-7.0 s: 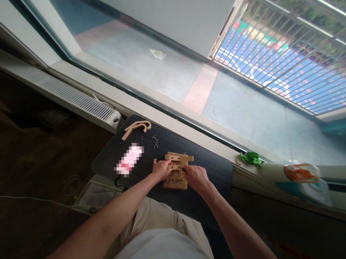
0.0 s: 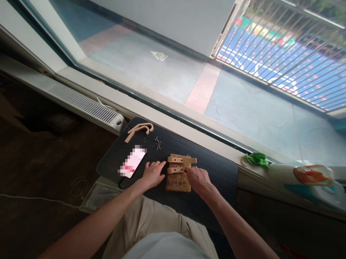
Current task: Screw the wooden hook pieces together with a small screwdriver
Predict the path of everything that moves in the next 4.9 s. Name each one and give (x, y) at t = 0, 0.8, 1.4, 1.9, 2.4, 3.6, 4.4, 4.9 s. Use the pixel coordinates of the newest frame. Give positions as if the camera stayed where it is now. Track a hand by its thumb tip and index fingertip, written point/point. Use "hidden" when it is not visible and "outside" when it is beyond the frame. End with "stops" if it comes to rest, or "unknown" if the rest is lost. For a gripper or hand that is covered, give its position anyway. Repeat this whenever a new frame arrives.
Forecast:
left hand: (163, 173)/(165, 162) (130, 164)/(135, 157) (122, 185)/(128, 172) (149, 173)/(151, 167) (172, 175)/(173, 169) (174, 170)/(173, 166) stops

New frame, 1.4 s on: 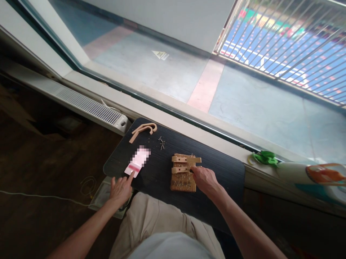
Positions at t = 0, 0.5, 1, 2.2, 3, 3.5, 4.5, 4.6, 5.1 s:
left hand: (128, 184)/(134, 172) (154, 173)/(156, 167) (177, 175)/(178, 168) (179, 170)/(177, 166) stops

